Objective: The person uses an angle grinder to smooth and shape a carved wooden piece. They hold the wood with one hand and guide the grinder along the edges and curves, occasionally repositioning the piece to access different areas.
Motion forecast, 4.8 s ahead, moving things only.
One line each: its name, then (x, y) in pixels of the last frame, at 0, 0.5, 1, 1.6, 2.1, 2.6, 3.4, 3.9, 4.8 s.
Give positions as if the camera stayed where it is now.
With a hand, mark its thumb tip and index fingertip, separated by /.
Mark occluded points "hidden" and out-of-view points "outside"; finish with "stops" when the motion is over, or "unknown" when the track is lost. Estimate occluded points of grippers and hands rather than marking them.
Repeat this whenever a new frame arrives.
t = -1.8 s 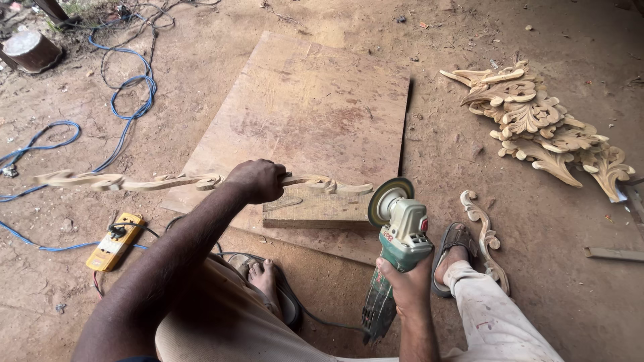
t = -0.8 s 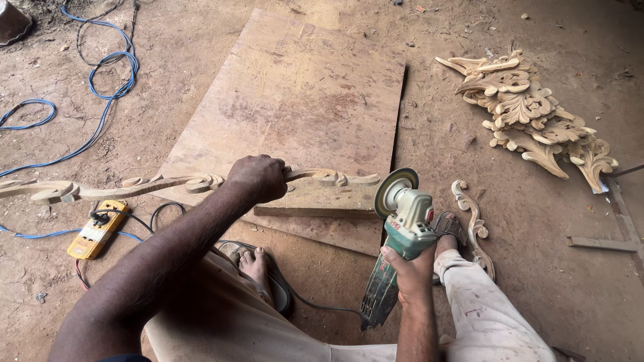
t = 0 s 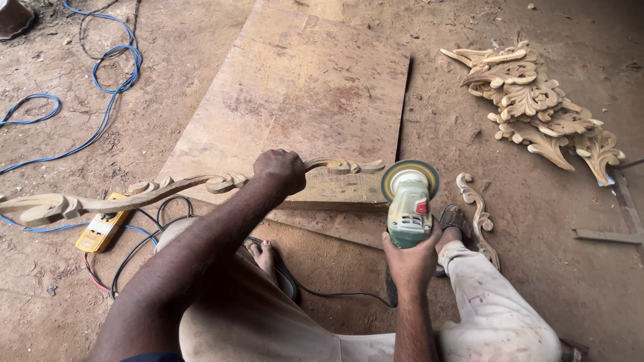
long carved wooden scroll strip: (201, 181) (217, 176) (220, 178) (222, 178) (224, 176) (227, 172) (228, 185) (227, 186) (248, 191)
left hand: (298, 171)/(286, 178) (315, 173)/(301, 176) (315, 173)/(301, 173) (319, 169)/(304, 163) (320, 168)/(305, 161) (320, 169)/(304, 161) (319, 174)/(307, 169) (316, 176)/(309, 176) (325, 194)/(323, 186)

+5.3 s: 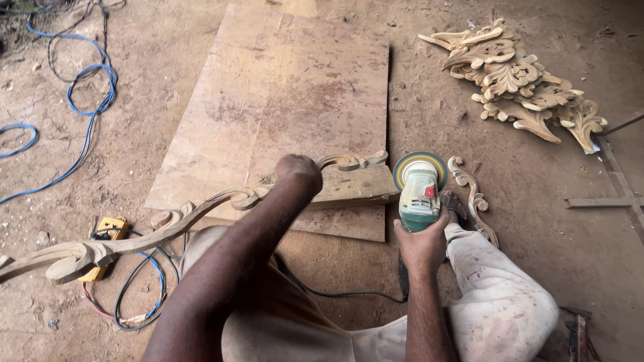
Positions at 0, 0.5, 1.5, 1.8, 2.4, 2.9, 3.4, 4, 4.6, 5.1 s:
green angle grinder: (419, 207) (411, 212) (388, 243) (385, 241) (383, 239) (378, 240) (389, 238) (389, 226) (401, 228) (395, 230)
long carved wooden scroll strip: (227, 196) (232, 200) (276, 180) (269, 187) (267, 188) (268, 189) (273, 188) (233, 151) (279, 136) (316, 123)
left hand: (308, 174)/(296, 176) (310, 168)/(301, 170) (330, 170)/(301, 142) (333, 171)/(305, 143) (332, 171)/(305, 144) (331, 171)/(304, 144) (309, 134)/(281, 133) (245, 83)/(222, 62) unknown
right hand: (396, 222)/(443, 205) (391, 227)/(432, 204) (385, 246)/(379, 221) (384, 245)/(376, 220) (380, 243)/(371, 221) (375, 245)/(368, 221) (385, 239)/(382, 215) (383, 230)/(384, 208) (394, 227)/(392, 212) (386, 229)/(395, 207)

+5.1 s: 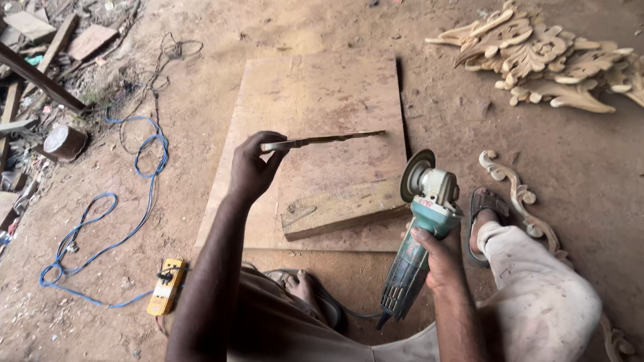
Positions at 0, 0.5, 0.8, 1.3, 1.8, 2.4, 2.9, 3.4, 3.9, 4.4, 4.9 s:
green angle grinder: (427, 231) (368, 236) (351, 238) (350, 238) (350, 238) (345, 238) (352, 242) (342, 258) (336, 280) (349, 286) (349, 289)
long carved wooden scroll strip: (328, 139) (338, 159) (345, 160) (343, 163) (343, 165) (340, 165) (311, 191) (320, 196) (327, 199) stops
left hand: (283, 147)/(279, 135) (283, 192)/(275, 183) (289, 205)/(282, 198) (292, 216)/(286, 207) (289, 217)/(283, 209) (292, 219)/(286, 212) (248, 258)/(237, 257) (273, 283)/(267, 271) (280, 288)/(279, 277) stops
right hand: (414, 231)/(425, 206) (351, 245)/(364, 217) (334, 248)/(356, 218) (332, 249)/(350, 215) (335, 248)/(352, 216) (331, 249)/(349, 216) (335, 252)/(342, 224) (333, 273)/(347, 237) (326, 298)/(344, 262) (338, 294)/(345, 272) (337, 292)/(342, 284)

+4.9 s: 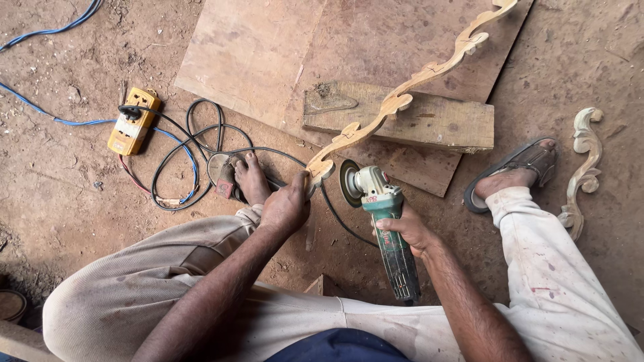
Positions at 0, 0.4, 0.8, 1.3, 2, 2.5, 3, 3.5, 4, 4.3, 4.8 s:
green angle grinder: (386, 219) (387, 220) (399, 214) (409, 211) (423, 227) (431, 231) (423, 228) stops
long carved wooden scroll strip: (399, 98) (401, 94) (400, 91) (425, 63) outside (558, 51) (569, 72) (577, 110) (574, 135) (553, 154) (532, 170)
left hand: (304, 197)/(302, 173) (313, 196)/(305, 165) (315, 161)/(304, 169) (311, 137)/(309, 154) (319, 132)/(330, 146) (325, 133)/(331, 149) (321, 131)/(326, 142) (326, 136)/(330, 140) (340, 145)/(323, 150) (346, 150)/(319, 152) (352, 152)/(320, 156)
right hand: (377, 225)/(375, 204) (381, 222)/(375, 205) (394, 217)/(386, 202) (408, 216)/(397, 195) (411, 246)/(411, 197) (422, 246)/(414, 205) (418, 246)/(404, 208) stops

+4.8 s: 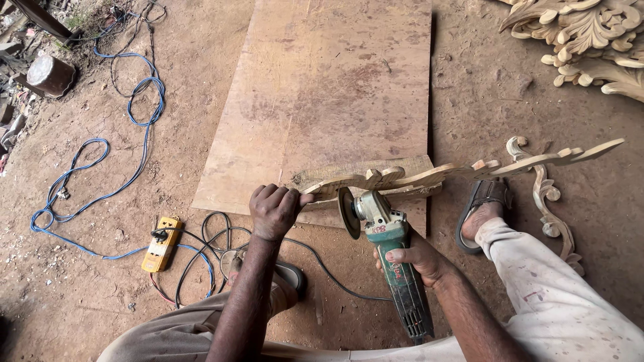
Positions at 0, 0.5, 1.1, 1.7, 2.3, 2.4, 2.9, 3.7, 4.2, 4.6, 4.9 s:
green angle grinder: (391, 250) (390, 252) (405, 243) (395, 231) (390, 234) (384, 237) (386, 237) (362, 235) (385, 230) (364, 240) (359, 243)
long carved wooden scroll strip: (443, 173) (432, 152) (394, 100) (386, 170) (387, 174) (387, 175) (388, 175) (390, 178) (390, 180) (388, 184) (391, 189)
left hand: (314, 193)/(293, 201) (297, 182)/(279, 194) (318, 207)/(314, 214) (303, 240)/(292, 247) (309, 234)/(302, 231) (310, 233)/(303, 230) (314, 236)/(305, 236) (317, 240)/(308, 238) (314, 241)/(305, 239) (306, 244)/(299, 246) (309, 248)/(305, 244)
right hand: (389, 258)/(376, 239) (385, 256)/(375, 236) (399, 248)/(394, 228) (384, 245)/(406, 212) (377, 248)/(403, 215) (373, 253)/(398, 219) (373, 253)/(401, 219) (360, 259)/(381, 218) (380, 255)/(405, 218) (362, 267)/(383, 223) (362, 271)/(378, 228)

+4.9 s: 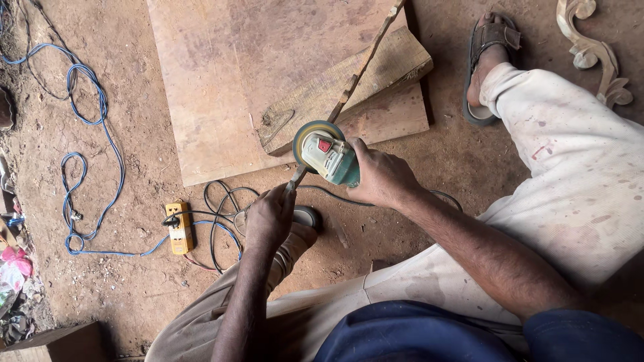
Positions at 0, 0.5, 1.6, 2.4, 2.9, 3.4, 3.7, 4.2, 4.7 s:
green angle grinder: (339, 164) (337, 167) (374, 164) (386, 164) (393, 168) (399, 180) (405, 180) stops
long carved wooden scroll strip: (352, 84) (353, 88) (346, 87) (353, 88) (352, 95) (356, 105) (361, 107) (366, 105) (368, 105)
left hand: (292, 192)/(288, 188) (298, 197)/(293, 189) (294, 190)/(290, 186) (307, 203)/(299, 193) (306, 210)/(299, 198) (301, 219)/(300, 203) (312, 225)/(303, 202) (326, 231)/(311, 202) (336, 241)/(316, 202)
right hand: (353, 190)/(354, 138) (350, 195)/(352, 138) (378, 192)/(386, 141) (378, 187)/(387, 140) (382, 190)/(391, 149) (389, 195)/(392, 158) (393, 194)/(398, 160) (395, 188)/(399, 167) (398, 186)/(402, 169)

